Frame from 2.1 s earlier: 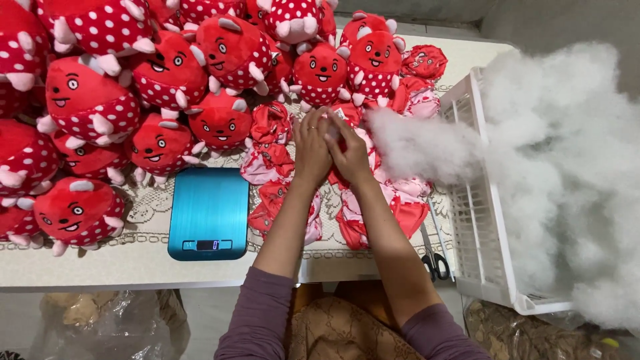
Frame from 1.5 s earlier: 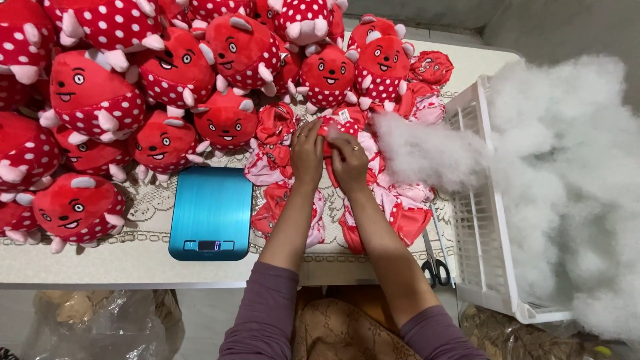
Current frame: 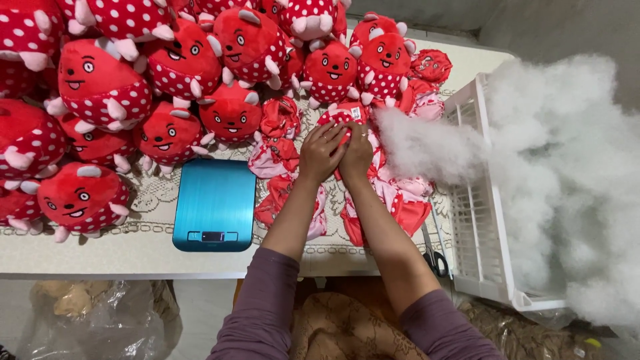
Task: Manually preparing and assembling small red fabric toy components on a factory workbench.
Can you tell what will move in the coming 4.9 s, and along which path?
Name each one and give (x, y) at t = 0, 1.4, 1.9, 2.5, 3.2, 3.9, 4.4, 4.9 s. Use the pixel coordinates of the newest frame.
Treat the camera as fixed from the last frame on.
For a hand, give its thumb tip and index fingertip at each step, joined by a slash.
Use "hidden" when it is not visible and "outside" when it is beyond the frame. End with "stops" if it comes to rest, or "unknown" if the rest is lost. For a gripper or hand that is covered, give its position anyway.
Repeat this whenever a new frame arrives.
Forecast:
red polka-dot plush toy shell: (340, 124) (342, 127) (343, 126) (324, 126) (318, 128) (320, 123) (323, 125) (317, 127)
large clump of white stuffing: (430, 146) (430, 146) (430, 146) (431, 145) (435, 141) (452, 147) (434, 142) (434, 142)
small tuft of white stuffing: hidden hidden hidden hidden (367, 129) (346, 122) (332, 122) (325, 133)
left hand: (343, 142)/(348, 130) (339, 147)/(336, 122) (332, 139)/(327, 114) (343, 148)/(353, 118) (356, 130)/(360, 117) (344, 123)/(341, 113) (334, 134)/(327, 105) (318, 139)/(314, 124)
right hand: (345, 137)/(346, 125) (344, 141)/(340, 132) (336, 146)/(336, 129) (374, 133)/(373, 108) (381, 123)/(381, 120) (411, 112)/(416, 108) (331, 129)/(330, 112) (323, 141)/(324, 135)

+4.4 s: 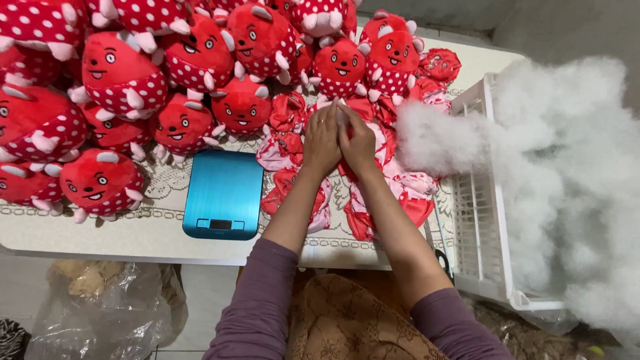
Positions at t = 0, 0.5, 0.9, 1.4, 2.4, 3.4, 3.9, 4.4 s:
small tuft of white stuffing: (341, 117) (334, 128) (328, 137) (331, 140) hidden hidden hidden hidden
left hand: (342, 129)/(337, 100) (327, 133)/(322, 119) (330, 141)/(330, 115) (322, 132)/(327, 115) (334, 136)/(331, 112) (334, 140)/(332, 112) (337, 139)/(346, 120) (341, 144)/(355, 121)
right hand: (340, 124)/(339, 106) (331, 135)/(332, 129) (329, 146)/(326, 135) (331, 146)/(335, 130) (335, 138)/(341, 129) (340, 142)/(337, 111) (343, 129)/(342, 111) (380, 126)/(392, 94)

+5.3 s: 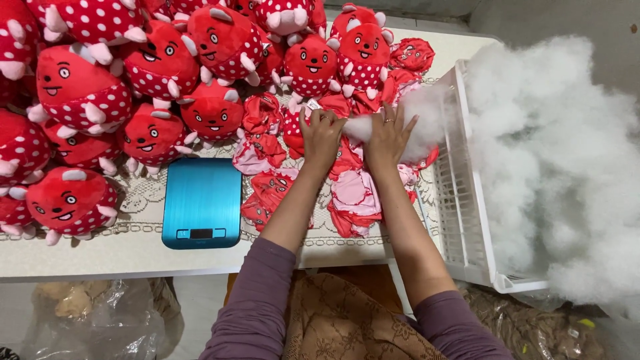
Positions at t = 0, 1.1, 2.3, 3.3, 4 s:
red polka-dot plush toy shell: (302, 128) (302, 128) (312, 123) (314, 120) (317, 119)
small tuft of white stuffing: (357, 128) (361, 127) (311, 137) hidden hidden
left hand: (343, 123)/(345, 121) (349, 123)/(347, 123) (307, 144)/(306, 112) (306, 129)/(305, 112) (307, 141)/(322, 112)
right hand: (374, 129)/(375, 115) (374, 116)/(377, 112) (309, 145)/(307, 138) (307, 139)/(309, 136) (321, 128)/(334, 119)

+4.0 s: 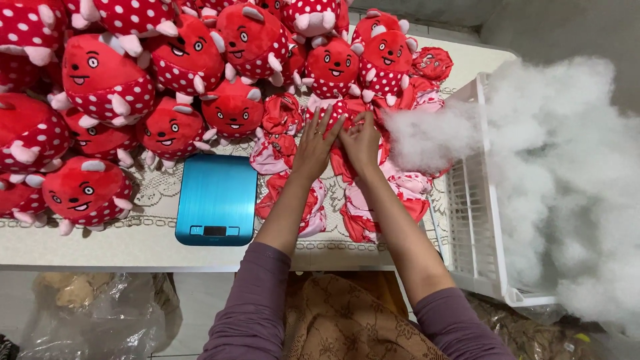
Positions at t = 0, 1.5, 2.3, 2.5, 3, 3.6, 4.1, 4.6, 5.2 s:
large clump of white stuffing: (432, 136) (432, 136) (432, 136) (432, 136) (432, 136) (450, 132) (446, 128) (449, 129) (436, 135)
small tuft of white stuffing: hidden hidden hidden hidden hidden hidden hidden (396, 132) (370, 136)
left hand: (326, 143)/(344, 115) (325, 141)/(337, 124) (331, 144)/(337, 121) (329, 144)/(336, 120) (342, 139)/(339, 123) (389, 130)/(396, 114) (386, 126)/(401, 109) (385, 129)/(384, 127) (366, 143)/(361, 119)
right hand: (341, 130)/(355, 123) (339, 121)/(343, 118) (338, 118)/(338, 117) (340, 124)/(338, 118) (367, 127)/(370, 102) (398, 129)/(399, 115) (397, 123)/(398, 115) (412, 123)/(411, 123) (371, 140)/(367, 111)

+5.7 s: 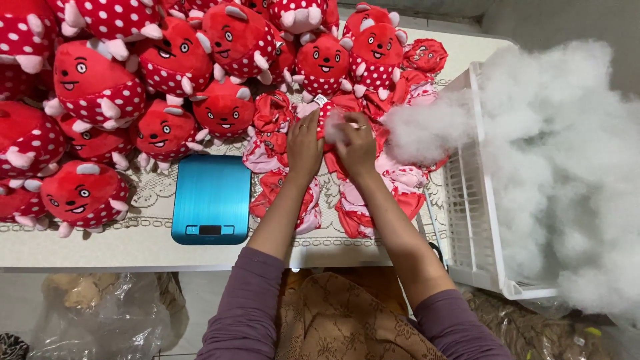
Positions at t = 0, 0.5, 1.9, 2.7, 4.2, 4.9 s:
small tuft of white stuffing: (335, 127) (327, 141) hidden hidden hidden hidden
left hand: (322, 137)/(319, 109) (323, 138)/(323, 122) (328, 136)/(325, 110) (328, 146)/(334, 112) (310, 135)/(312, 110) (328, 142)/(336, 119)
right hand: (339, 135)/(335, 125) (331, 143)/(327, 133) (329, 136)/(339, 117) (332, 132)/(331, 96) (344, 132)/(335, 118) (342, 132)/(336, 118)

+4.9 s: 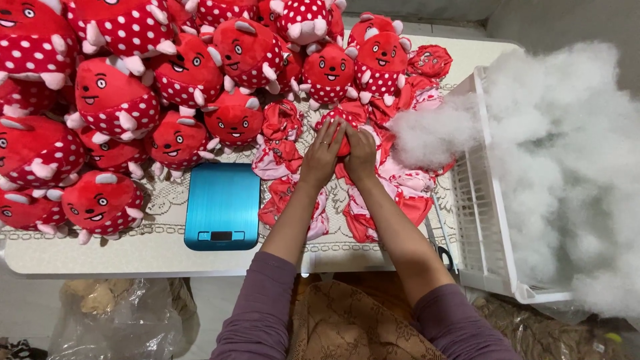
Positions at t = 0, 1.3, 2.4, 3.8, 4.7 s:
red polka-dot plush toy shell: (340, 128) (336, 127) (339, 133) (343, 131) (341, 142)
left hand: (337, 147)/(345, 124) (326, 140)/(330, 115) (329, 142)/(334, 120) (339, 142)/(331, 117) (341, 145)/(343, 133)
right hand: (350, 136)/(344, 123) (343, 138)/(339, 98) (343, 138)/(341, 129) (349, 138)/(344, 121) (352, 141)/(343, 120)

